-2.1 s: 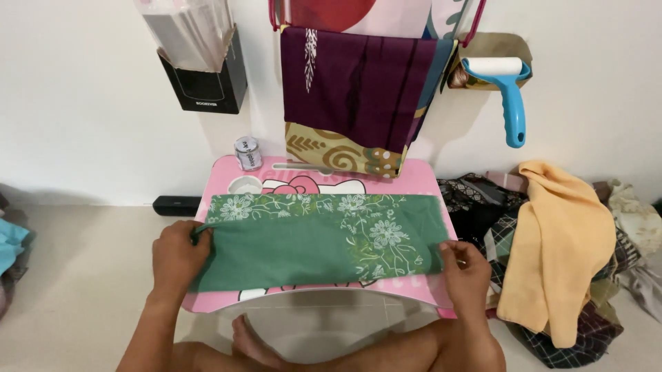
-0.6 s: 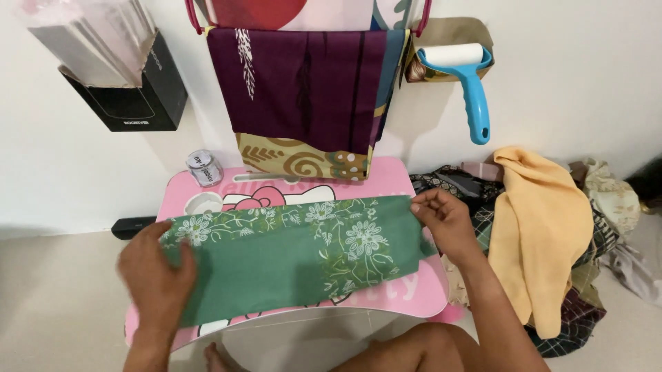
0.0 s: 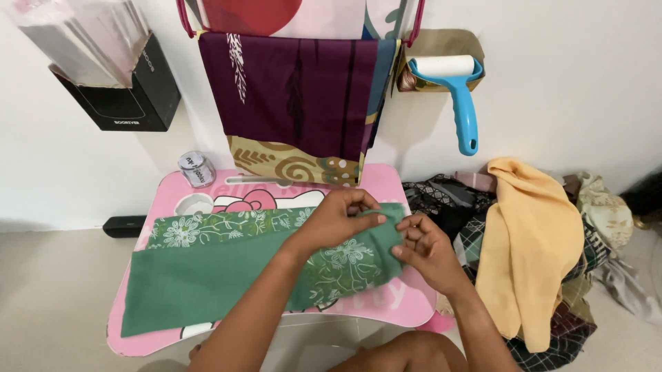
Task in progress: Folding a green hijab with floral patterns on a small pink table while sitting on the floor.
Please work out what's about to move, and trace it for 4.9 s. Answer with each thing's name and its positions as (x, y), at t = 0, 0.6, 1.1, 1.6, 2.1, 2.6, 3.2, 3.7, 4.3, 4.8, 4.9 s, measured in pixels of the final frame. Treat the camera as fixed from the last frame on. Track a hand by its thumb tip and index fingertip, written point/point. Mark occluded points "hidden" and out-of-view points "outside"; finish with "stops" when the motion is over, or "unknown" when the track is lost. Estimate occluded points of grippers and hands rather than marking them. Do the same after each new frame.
green floral hijab: (271, 265) (275, 265) (290, 276) (291, 281) (290, 283) (285, 282) (291, 269) (283, 258) (282, 259) (276, 258) (274, 257)
left hand: (381, 222)/(380, 213) (398, 303)/(401, 296) (422, 353)/(426, 358) (433, 368)/outside (439, 367)/outside (401, 369)/(399, 314) (188, 316)/(209, 298) (153, 273)/(153, 262) (142, 265)/(139, 264) (144, 263)/(144, 259) (137, 262)/(139, 257)
right hand: (394, 250)/(398, 229) (410, 295)/(402, 282) (431, 275)/(431, 263) (416, 255)/(430, 216) (433, 278)/(438, 258) (447, 327)/(438, 316) (448, 266)/(448, 258) (420, 222)/(422, 215) (395, 216)/(394, 212) (374, 217)/(374, 211) (379, 215)/(378, 210)

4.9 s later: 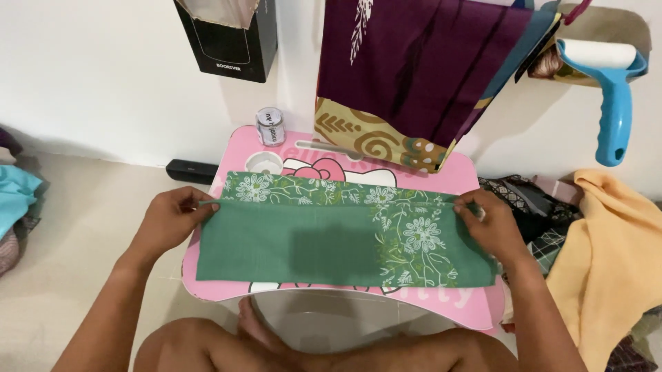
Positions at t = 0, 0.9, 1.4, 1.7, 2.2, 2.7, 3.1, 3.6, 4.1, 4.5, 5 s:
green floral hijab: (343, 234) (349, 284) (347, 267) (352, 286) (348, 292) (351, 273) (350, 263) (346, 251) (346, 243) (348, 236) (349, 238)
left hand: (211, 212)/(211, 207) outside/(182, 370) (232, 318)/(179, 283) (202, 331)/(182, 298) (192, 339)/(182, 308) (218, 275)/(229, 242) (210, 248)/(223, 235) (222, 178)/(215, 153) (296, 210)/(293, 178) (281, 202)/(274, 166) (291, 230)/(290, 198)
right hand: (460, 211)/(460, 205) outside (469, 351)/(489, 329) outside/(508, 354) outside/(513, 362) (478, 305)/(470, 271) (482, 282)/(473, 266) (473, 208)/(482, 189) (413, 220)/(419, 193) (429, 220)/(442, 187) (402, 248)/(412, 214)

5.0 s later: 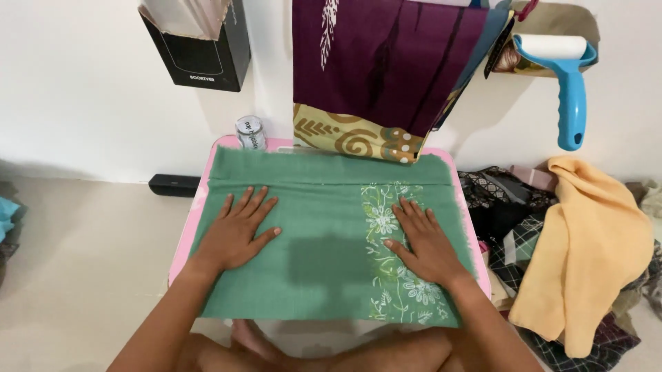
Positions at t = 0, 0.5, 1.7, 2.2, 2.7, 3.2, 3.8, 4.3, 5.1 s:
green floral hijab: (335, 236) (335, 240) (333, 240) (330, 226) (330, 238) (326, 239) (327, 223) (328, 224) (328, 213)
left hand: (278, 231)/(276, 200) (236, 289)/(224, 239) (187, 257)/(194, 261) (196, 247)/(195, 232) (196, 233)/(191, 213) (218, 184)/(223, 176) (237, 247)/(235, 218) (204, 247)/(209, 240) (209, 219)/(190, 194)
right hand: (388, 241)/(396, 207) (430, 300)/(451, 245) (482, 276)/(470, 260) (458, 270)/(471, 225) (462, 246)/(468, 223) (433, 197)/(425, 187) (428, 258)/(427, 232) (446, 258)/(446, 255) (451, 231)/(456, 214)

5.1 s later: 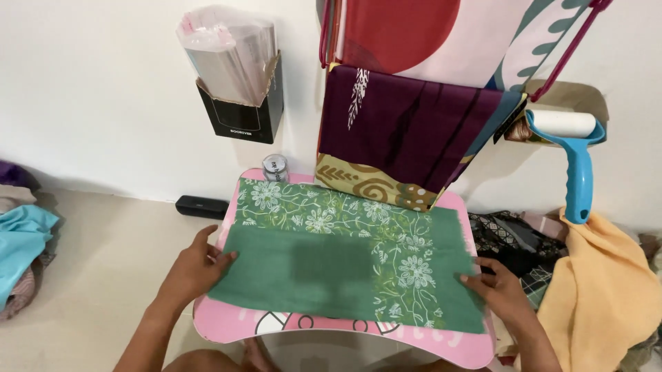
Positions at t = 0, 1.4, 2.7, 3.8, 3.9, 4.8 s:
green floral hijab: (345, 256) (344, 280) (345, 273) stops
left hand: (232, 257)/(215, 230) (214, 302)/(213, 273) (342, 308)/(336, 274) (307, 293)/(301, 261) (302, 293)/(292, 260) (251, 215)/(252, 206)
right hand: (466, 282)/(472, 264) (468, 312)/(472, 283) (355, 312)/(357, 277) (322, 300)/(330, 265) (352, 296)/(361, 261) (440, 237)/(438, 229)

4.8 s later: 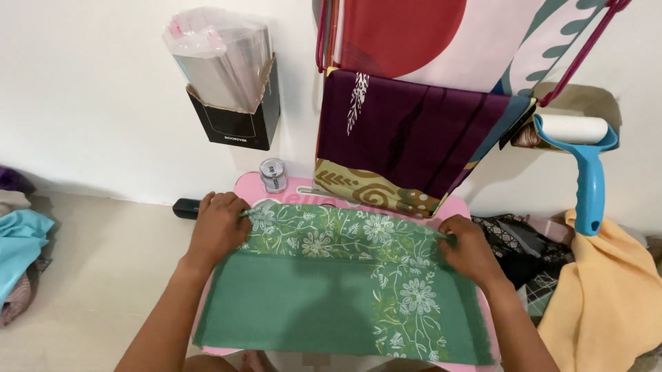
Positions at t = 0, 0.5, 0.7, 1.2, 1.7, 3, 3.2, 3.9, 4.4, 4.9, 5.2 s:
green floral hijab: (343, 283) (342, 308) (340, 307) (337, 304) (345, 303) (344, 275) (341, 282) (341, 279) stops
left hand: (246, 222)/(247, 213) (227, 311)/(240, 272) (243, 305)/(265, 255) (269, 306)/(286, 267) (248, 269)/(249, 258) (240, 209)/(243, 195) (260, 234)/(263, 218) (223, 258)/(226, 249) (232, 273)/(223, 243) (222, 287)/(210, 256) (218, 305)/(209, 276)
right hand: (441, 244)/(439, 235) (428, 316)/(428, 289) (394, 316)/(379, 268) (398, 322)/(387, 295) (454, 287)/(449, 276) (459, 226)/(457, 212) (439, 246)/(436, 238) (462, 280)/(460, 275) (452, 282)/(458, 269) (462, 300)/(472, 295) (471, 305)/(474, 299)

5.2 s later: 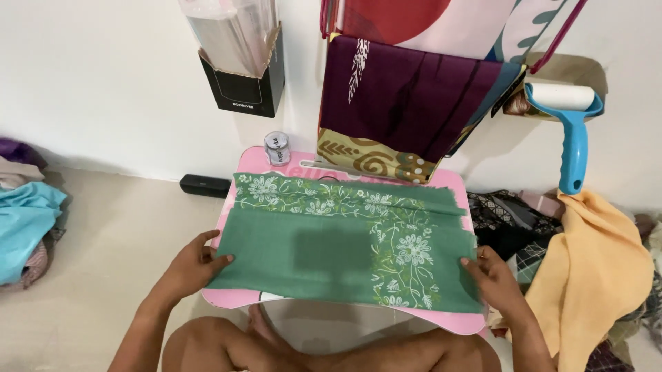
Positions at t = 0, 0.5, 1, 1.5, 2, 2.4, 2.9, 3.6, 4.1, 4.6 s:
green floral hijab: (345, 242) (345, 241) (344, 241) (343, 240) (343, 240) (343, 240) (343, 240) (341, 247) (340, 240) (342, 258)
left hand: (226, 259)/(217, 235) (222, 271)/(217, 240) (219, 275)/(215, 247) (302, 285)/(304, 256) (294, 294)/(276, 263) (331, 260)/(324, 233) (269, 234)/(249, 211) (256, 172)/(240, 171) (243, 178)/(242, 172) (220, 268)/(229, 252)
right hand: (464, 266)/(466, 260) (464, 289)/(475, 255) (467, 297)/(474, 270) (392, 288)/(395, 267) (418, 309)/(428, 279) (357, 268)/(360, 243) (420, 241)/(438, 218) (430, 199)/(434, 184) (452, 217)/(451, 206) (453, 294)/(445, 278)

